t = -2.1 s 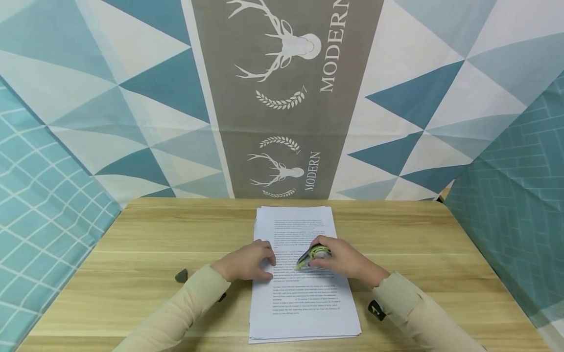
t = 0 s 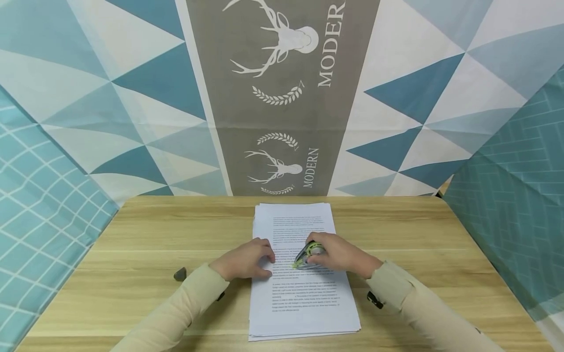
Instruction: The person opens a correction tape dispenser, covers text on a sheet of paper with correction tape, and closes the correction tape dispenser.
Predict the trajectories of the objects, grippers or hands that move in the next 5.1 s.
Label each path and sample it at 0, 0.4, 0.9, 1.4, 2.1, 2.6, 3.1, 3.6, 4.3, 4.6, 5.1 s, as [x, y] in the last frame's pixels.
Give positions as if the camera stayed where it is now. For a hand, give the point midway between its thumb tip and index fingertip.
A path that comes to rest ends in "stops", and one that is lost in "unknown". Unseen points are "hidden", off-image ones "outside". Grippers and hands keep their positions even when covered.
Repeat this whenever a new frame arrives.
green and gray correction tape dispenser: [309, 253] [310, 253] [316, 252] [317, 253] [322, 253] [328, 253] [331, 255] [337, 255] [342, 263] [341, 266] [343, 268]
left hand: [266, 272] [266, 272] [266, 272] [266, 272] [266, 272] [266, 272] [266, 272] [266, 273] [233, 271] [200, 269] [173, 271]
right hand: [301, 258] [303, 257] [309, 258] [309, 259] [315, 257] [322, 258] [325, 261] [330, 261] [334, 259] stops

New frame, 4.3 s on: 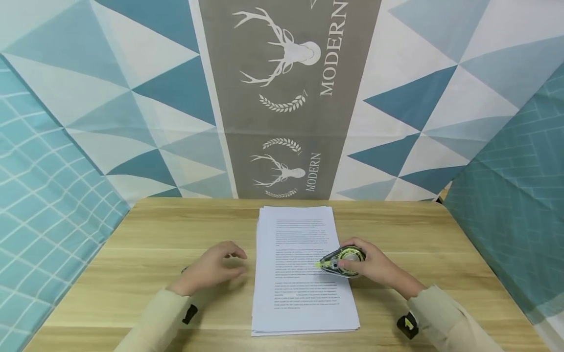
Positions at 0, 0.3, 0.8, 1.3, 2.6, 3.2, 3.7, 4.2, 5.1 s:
small dark gray dispenser cap: [184, 270] [184, 270] [184, 270] [188, 271] [195, 266] [222, 257] [235, 257] [246, 258] [258, 262]
left hand: [238, 267] [207, 265] [181, 267] [180, 272] [190, 269] [218, 261] [231, 263] [242, 264] [255, 267]

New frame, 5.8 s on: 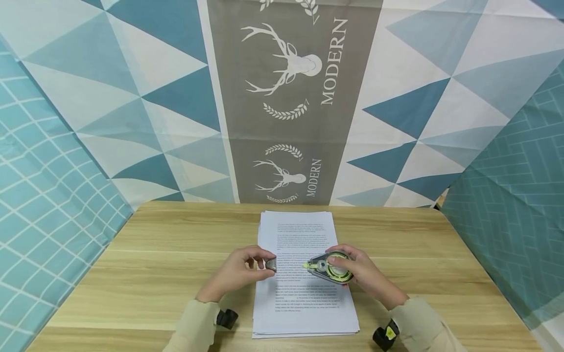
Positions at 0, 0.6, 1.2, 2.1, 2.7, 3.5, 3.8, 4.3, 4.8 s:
green and gray correction tape dispenser: [330, 267] [327, 267] [321, 268] [320, 269] [317, 270] [316, 271] [315, 273] [325, 270] [351, 252]
small dark gray dispenser cap: [271, 264] [277, 266] [288, 268] [293, 270] [291, 270] [291, 271] [289, 272] [299, 261] [329, 236]
left hand: [269, 270] [275, 271] [286, 273] [291, 275] [290, 276] [289, 277] [288, 277] [281, 276] [273, 284]
right hand: [324, 258] [320, 259] [316, 260] [313, 261] [310, 261] [308, 264] [309, 266] [321, 262] [350, 244]

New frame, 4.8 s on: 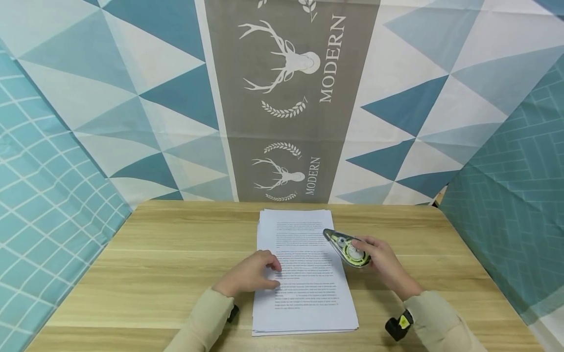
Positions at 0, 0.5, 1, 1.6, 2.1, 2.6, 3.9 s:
green and gray correction tape dispenser: [350, 249] [367, 243] [374, 243] [377, 243] stops
small dark gray dispenser cap: [328, 234] [349, 226] [358, 224] [364, 227] stops
right hand: [349, 242] [369, 237] [377, 238] [381, 240] [383, 241] stops

